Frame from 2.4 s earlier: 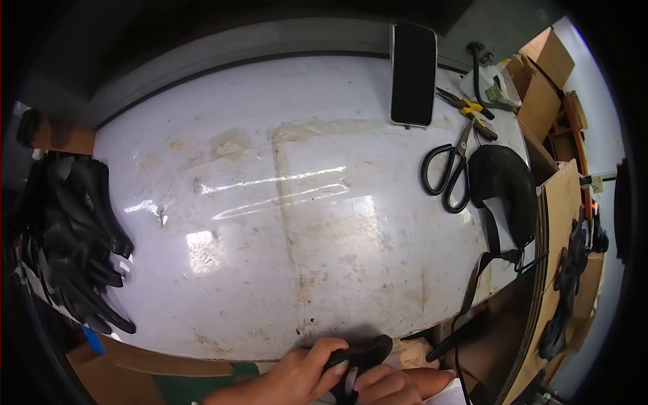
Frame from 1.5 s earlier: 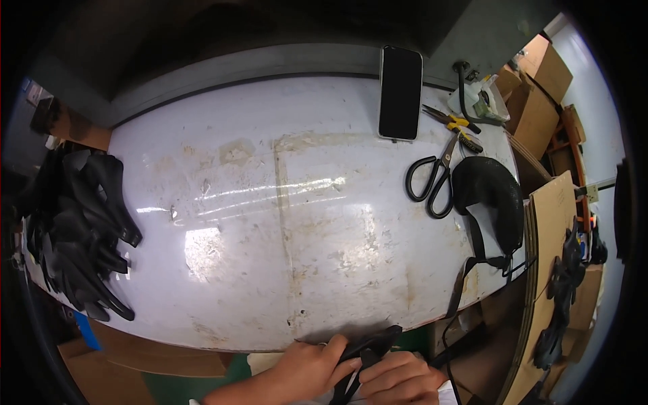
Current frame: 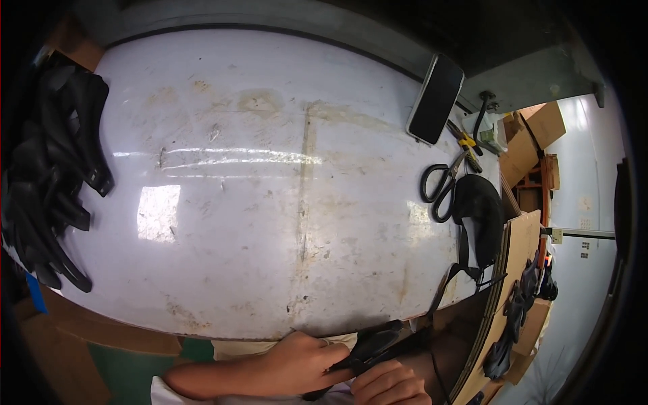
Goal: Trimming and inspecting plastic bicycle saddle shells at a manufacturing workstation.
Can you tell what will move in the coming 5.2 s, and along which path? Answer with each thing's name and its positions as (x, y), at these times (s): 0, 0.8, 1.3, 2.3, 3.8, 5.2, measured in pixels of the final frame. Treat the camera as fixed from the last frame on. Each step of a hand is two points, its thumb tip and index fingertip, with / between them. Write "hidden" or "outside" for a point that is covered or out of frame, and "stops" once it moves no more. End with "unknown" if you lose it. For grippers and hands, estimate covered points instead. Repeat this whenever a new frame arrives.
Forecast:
black covered bicycle saddle: (362, 352) (362, 351) (366, 351) (364, 345) (354, 332) (355, 338)
worn yellow-brown scraper tool: (373, 364) (378, 360) (382, 358) (442, 359) (375, 379) (377, 374)
left hand: (348, 375)/(333, 363) (350, 373)/(336, 363) (359, 368)/(340, 363) (340, 378)/(346, 341) (364, 371)/(366, 331) (358, 370)/(359, 332)
right hand: outside outside outside (387, 376)/(400, 340) outside outside

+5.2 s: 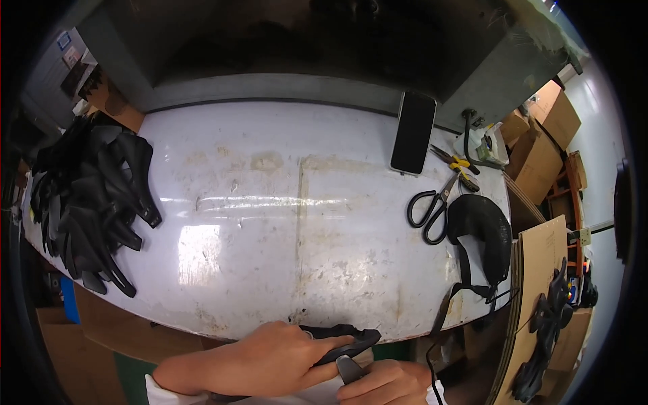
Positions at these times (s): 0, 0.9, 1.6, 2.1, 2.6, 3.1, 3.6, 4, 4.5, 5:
black covered bicycle saddle: (339, 342) (321, 359) (365, 338) (364, 343) (387, 322) (386, 313) (380, 310) (299, 361) (317, 357) (318, 362)
worn yellow-brown scraper tool: (350, 372) (346, 382) (338, 379) (405, 352) (357, 383) (347, 400) (345, 398) (353, 373) (312, 360) (314, 348)
left hand: (338, 368)/(346, 339) outside/(292, 380) (322, 389)/(332, 356) (316, 389)/(337, 359) (342, 391)/(360, 346) (357, 380)/(365, 328) (351, 379)/(358, 329) (323, 356)/(331, 329) (334, 361)/(338, 343) (336, 363)/(339, 344)

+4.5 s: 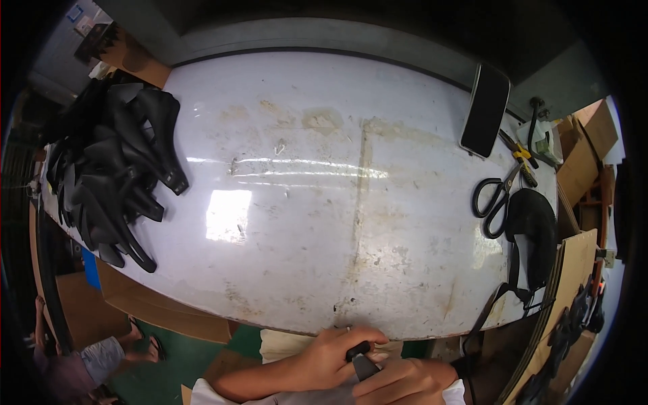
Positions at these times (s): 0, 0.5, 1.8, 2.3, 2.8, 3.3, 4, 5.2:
black covered bicycle saddle: (357, 351) (357, 357) (347, 359) (335, 359) (329, 359) (329, 358) (356, 378) (342, 333)
worn yellow-brown scraper tool: (364, 369) (374, 359) (457, 360) (375, 357) (377, 347) (392, 368) (443, 251) (443, 251)
left hand: (374, 357)/(383, 337) (376, 359)/(383, 339) (360, 356)/(377, 337) (356, 358)/(374, 337) (348, 355)/(367, 334) (350, 353)/(366, 344) (185, 396)/outside (322, 322)/(333, 296)
right hand: outside outside outside/(412, 402) outside outside outside (364, 365)/(363, 334) (367, 372)/(385, 346)

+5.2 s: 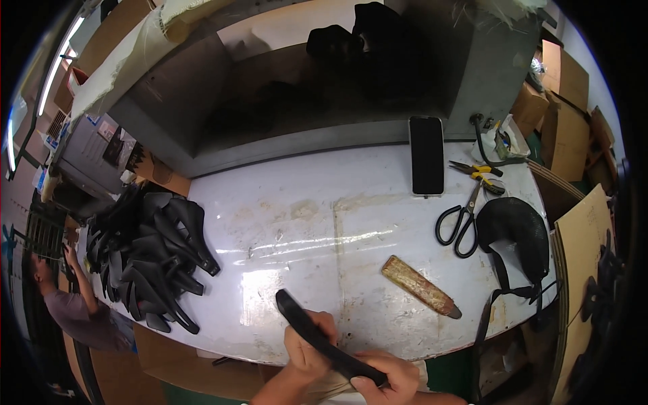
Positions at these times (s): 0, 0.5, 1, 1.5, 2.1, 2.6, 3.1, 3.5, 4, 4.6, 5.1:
black covered bicycle saddle: (330, 350) (370, 354) (535, 253) hidden hidden hidden hidden hidden hidden hidden hidden
black slotted saddle cover: hidden hidden hidden hidden (296, 282) (379, 278) (409, 201) hidden hidden hidden hidden
black slotted saddle cover: hidden hidden hidden hidden hidden hidden hidden (246, 244) (245, 262) (225, 274) (274, 340)
glossy black saddle shell: hidden hidden hidden hidden hidden hidden hidden hidden hidden (353, 276) (344, 327)
left hand: (310, 341)/(325, 330) (361, 351)/(334, 334) unknown
right hand: (353, 378)/(365, 358) (373, 368)/(393, 357) (555, 324)/(544, 313) (474, 311)/(470, 293) (333, 334)/(333, 302) (439, 265)/(436, 258) (465, 218)/(469, 203) (362, 131)/(360, 125) (382, 62)/(384, 56) (363, 328)/(367, 310) (345, 361)/(346, 327)

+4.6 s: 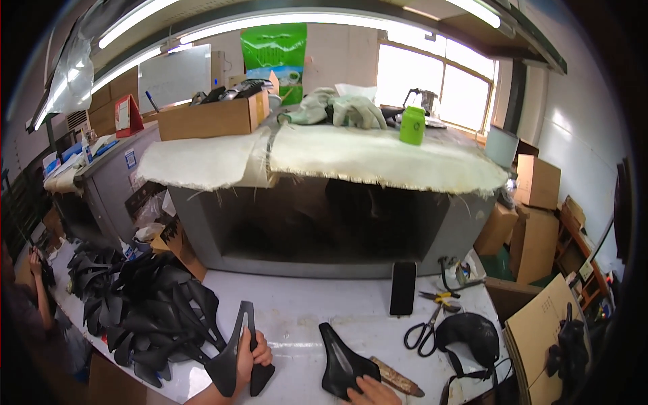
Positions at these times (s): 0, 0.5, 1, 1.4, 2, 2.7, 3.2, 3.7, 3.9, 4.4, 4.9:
black slotted saddle cover: (237, 354) (289, 404) (364, 395) (355, 398) (352, 401) (345, 394) (343, 400) (342, 399) (342, 401) (344, 403) (357, 402)
glossy black saddle shell: (346, 367) (334, 403) (358, 370) (353, 373) (349, 375) outside outside (342, 403) (342, 404) outside outside
left hand: (246, 328)/(261, 343) (304, 391)/(317, 382) (359, 404)/(359, 375) (350, 403)/(349, 380) outside/(348, 386) outside/(339, 387) (333, 389)/(336, 368) (330, 400)/(334, 381) (335, 402)/(335, 383) (338, 404)/(340, 376) (343, 389)/(345, 361)
right hand: (351, 402)/(355, 389) outside/(336, 403) (368, 404)/(373, 377) outside/(369, 383) (358, 400)/(360, 382) outside/(354, 398) (359, 399)/(352, 387) (354, 403)/(351, 386) outside/(350, 388) outside/(350, 390) outside

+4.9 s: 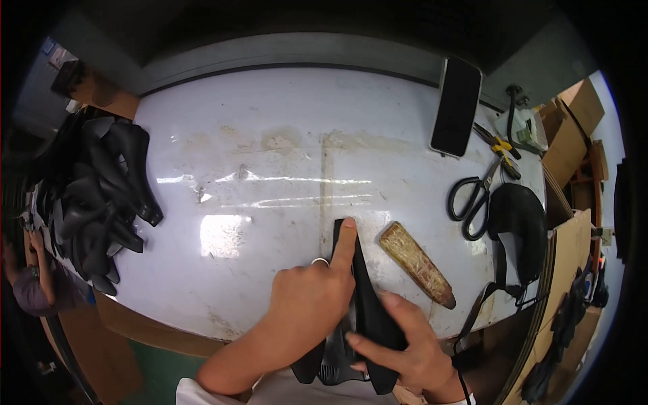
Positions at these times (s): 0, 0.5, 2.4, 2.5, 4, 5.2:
black slotted saddle cover: (362, 309) (366, 309) (346, 301) (346, 300) (325, 353) (359, 384)
glossy black saddle shell: (342, 339) (347, 331) (336, 292) (336, 292) (312, 343) (358, 370)
left hand: (342, 274)/(348, 222) (342, 272)/(347, 221) (331, 400)/(338, 391) (332, 401)/(336, 392) (299, 341)/(312, 332) (343, 400)/(348, 392)
right hand: (362, 361)/(363, 337) (370, 391)/(373, 350) (355, 370)/(364, 325) (354, 371)/(363, 324) (372, 404)/(358, 388) (368, 364)/(353, 359)

